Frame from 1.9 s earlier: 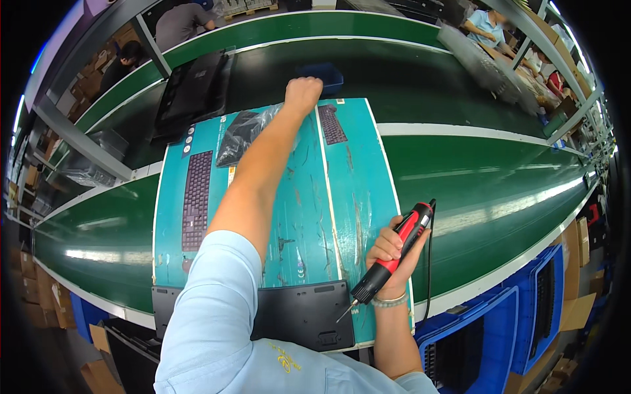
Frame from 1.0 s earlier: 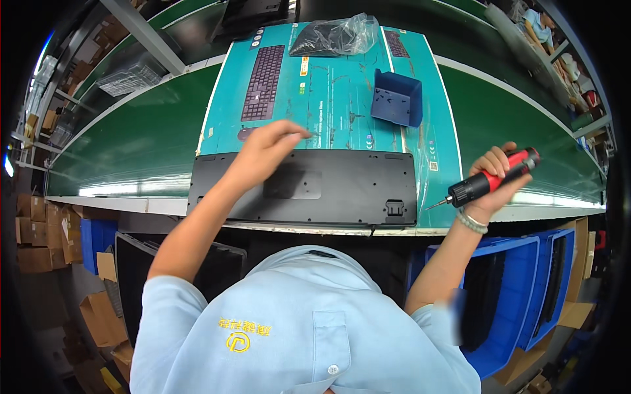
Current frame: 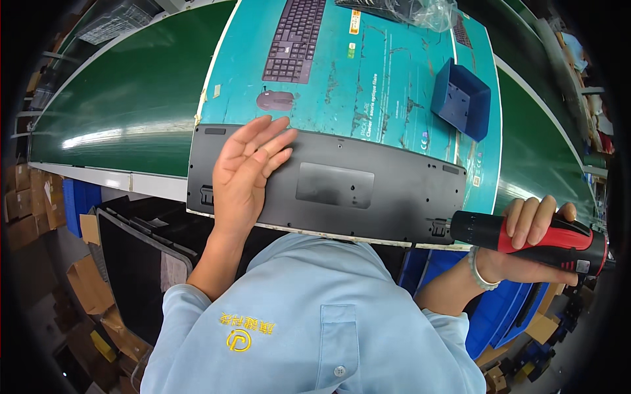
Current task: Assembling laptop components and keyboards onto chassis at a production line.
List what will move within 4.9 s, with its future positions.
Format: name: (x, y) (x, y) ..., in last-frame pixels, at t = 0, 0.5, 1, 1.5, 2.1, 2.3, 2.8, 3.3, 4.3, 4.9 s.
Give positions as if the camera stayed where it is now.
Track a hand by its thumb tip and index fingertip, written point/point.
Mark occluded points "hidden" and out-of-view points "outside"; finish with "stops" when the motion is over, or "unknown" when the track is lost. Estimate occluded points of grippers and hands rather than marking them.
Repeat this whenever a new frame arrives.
red and black electric screwdriver: (527, 239) (477, 170) (449, 192) (466, 193) (446, 178) (420, 141) (219, 98) (196, 108) (220, 142) (246, 93)
left hand: (259, 144)/(264, 118) (261, 153)/(280, 136) (299, 173)/(305, 159) (340, 200)/(340, 176) (321, 199)/(323, 193) (285, 206)/(292, 201) (180, 171)/(200, 157) (186, 172)/(197, 158) (254, 189)/(249, 173) (254, 187)/(249, 176)
right hand: (565, 301)/(571, 206) (552, 250)/(479, 101) (503, 298)/(397, 130) (538, 306)/(446, 105) (590, 299)/(536, 45) unknown

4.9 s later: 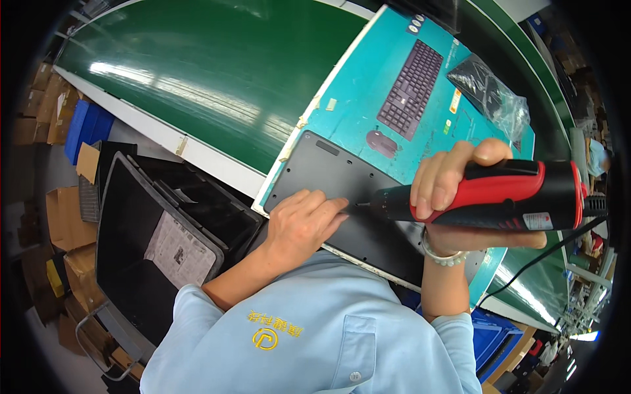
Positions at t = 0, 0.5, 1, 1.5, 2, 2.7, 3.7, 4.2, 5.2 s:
red and black electric screwdriver: (478, 197) (467, 171) (455, 161) (318, 104) (301, 122) (355, 122) (449, 203) (502, 282) (441, 307)
left hand: (340, 214)/(344, 205) (278, 205)/(275, 177) (290, 218)/(280, 185) (293, 215)/(283, 185) (293, 213)/(283, 186) (291, 208)/(283, 181) (286, 225)/(287, 201) (282, 223)/(284, 200) (377, 219)/(385, 215)
right hand: (544, 253)/(483, 137) (543, 199)/(475, 107) (542, 177)/(469, 89) (441, 142)/(268, 69) (322, 161)/(252, 92) (528, 201)/(283, 26) (553, 254)/(458, 117) (546, 324)/(542, 248) (432, 317)/(401, 274)

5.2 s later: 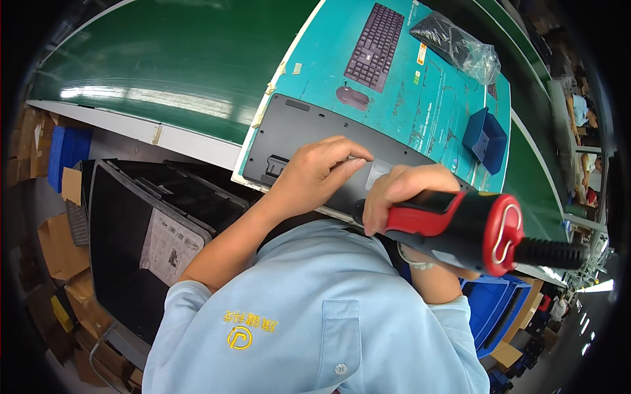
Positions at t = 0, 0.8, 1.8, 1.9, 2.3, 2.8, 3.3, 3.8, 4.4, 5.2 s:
red and black electric screwdriver: (444, 223) (503, 255) (520, 239) (497, 245) (474, 254) (485, 258) (473, 253) (471, 254) (533, 271) (535, 263)
black keyboard back cover: (373, 163) (373, 163) (379, 177) (376, 177) (384, 176) (389, 173) (389, 180) (406, 188) (422, 193) (422, 193)
left hand: (357, 166)/(365, 161) (353, 169)/(359, 163) (271, 135)/(270, 118) (251, 141)/(245, 126) (267, 150)/(256, 138) (244, 138)/(259, 127) (230, 123)/(241, 113) (237, 118)/(245, 106) (440, 209)/(450, 206) (407, 70)/(402, 81)
right hand: (437, 238)/(388, 191) (519, 315)/(504, 221) (549, 241)/(517, 209) (525, 229)/(495, 214) (491, 236)/(469, 245) (506, 247)/(480, 231) (501, 235)/(466, 228) (498, 238)/(466, 231) (550, 293)/(541, 237) (545, 299)/(542, 232)

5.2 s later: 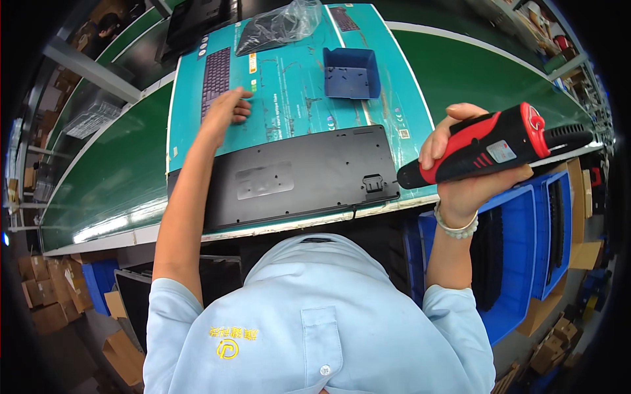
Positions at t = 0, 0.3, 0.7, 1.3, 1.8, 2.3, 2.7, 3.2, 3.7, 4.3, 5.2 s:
red and black electric screwdriver: (473, 146) (474, 150) (467, 148) (460, 147) (506, 154) (437, 140) (412, 137) (435, 144) (500, 134) (421, 129) (401, 115)
left hand: (240, 89)/(251, 97) (220, 83)/(231, 91) (220, 88)/(226, 80) (351, 171)/(365, 160) (371, 183)/(375, 175) (325, 147)/(335, 146) (331, 154)/(340, 152) (344, 175)/(350, 165) (343, 130)/(348, 136) (320, 31)/(328, 45) (105, 111)/(101, 107)
right hand: (539, 181)/(450, 98) (534, 183)/(428, 101) (515, 183)/(409, 109) (515, 175)/(400, 117) (554, 203)/(459, 95) (512, 178)/(381, 117) (501, 175)/(371, 120) (517, 170)/(385, 111) (561, 152)/(508, 89) (436, 96)/(414, 111) (443, 127)/(451, 121)

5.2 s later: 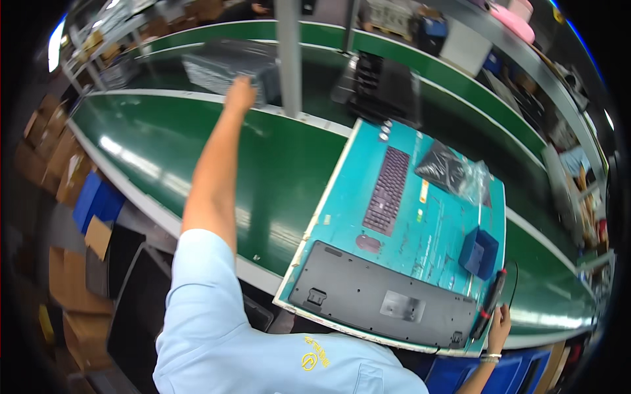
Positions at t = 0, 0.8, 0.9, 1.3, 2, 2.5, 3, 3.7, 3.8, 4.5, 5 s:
black keyboard back cover: (389, 300) (392, 306) (391, 308) (393, 306) (401, 301) (489, 314) (414, 315) (389, 301) (386, 300) (383, 295) (382, 301)
keyboard body with silver plate: hidden hidden hidden hidden (382, 306) (453, 299) (388, 315) (371, 328) (369, 328) (371, 328) hidden
clear plastic keyboard tray: hidden (247, 58) (240, 52) (218, 43) (195, 285) (339, 281) (324, 296) (365, 338) stops
left hand: (251, 89)/(249, 79) (261, 61)/(255, 62) (258, 52)/(254, 54) (215, 53)/(209, 55) (200, 316)/(192, 316) (400, 381)/(405, 369) (358, 340)/(370, 332) (298, 300)/(277, 273) (296, 301)/(276, 273) (292, 291)/(281, 272) (289, 293)/(283, 273)
right hand: (499, 308)/(504, 304) (470, 343)/(465, 350) (470, 342)/(465, 347) (474, 338)/(468, 343) (480, 338)/(471, 332) (515, 371)/(516, 359) (489, 357)/(483, 348) (471, 343)/(462, 340) (464, 345)/(468, 344) (455, 338)/(467, 326) (460, 334)/(470, 322)

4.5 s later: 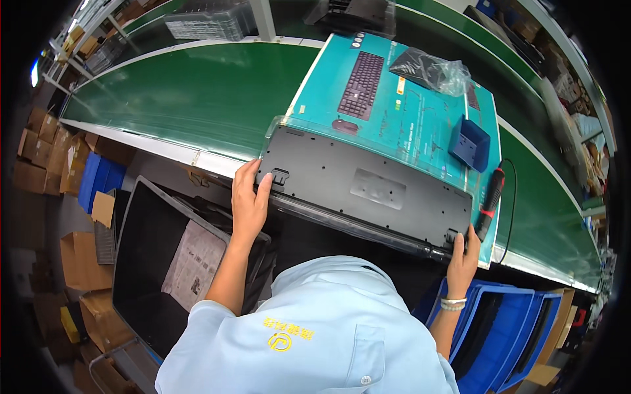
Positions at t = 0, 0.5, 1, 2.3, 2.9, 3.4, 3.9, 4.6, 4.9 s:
black keyboard back cover: (370, 187) (368, 190) (369, 192) (394, 111) (320, 50) (300, 34) (298, 25) stops
keyboard body with silver plate: (360, 220) hidden hidden (370, 184) stops
black keyboard back cover: hidden hidden hidden (367, 5) (367, 5) (367, 5) (367, 5) (367, 4) outside
left hand: (271, 179)/(259, 163) (267, 180)/(261, 163) (256, 179)/(253, 161) (280, 120)/(296, 109) (301, 79)/(306, 75) (289, 52)/(292, 50) (293, 28)/(290, 17) (374, 28)/(374, 21) outside
right hand: (457, 238)/(469, 226) (462, 233)/(471, 221) (470, 238)/(475, 224) (482, 199)/(479, 184) (418, 179)/(406, 165) (503, 246)/(497, 233) (504, 242)/(498, 232) (497, 256)/(491, 250) (503, 254)/(498, 247)

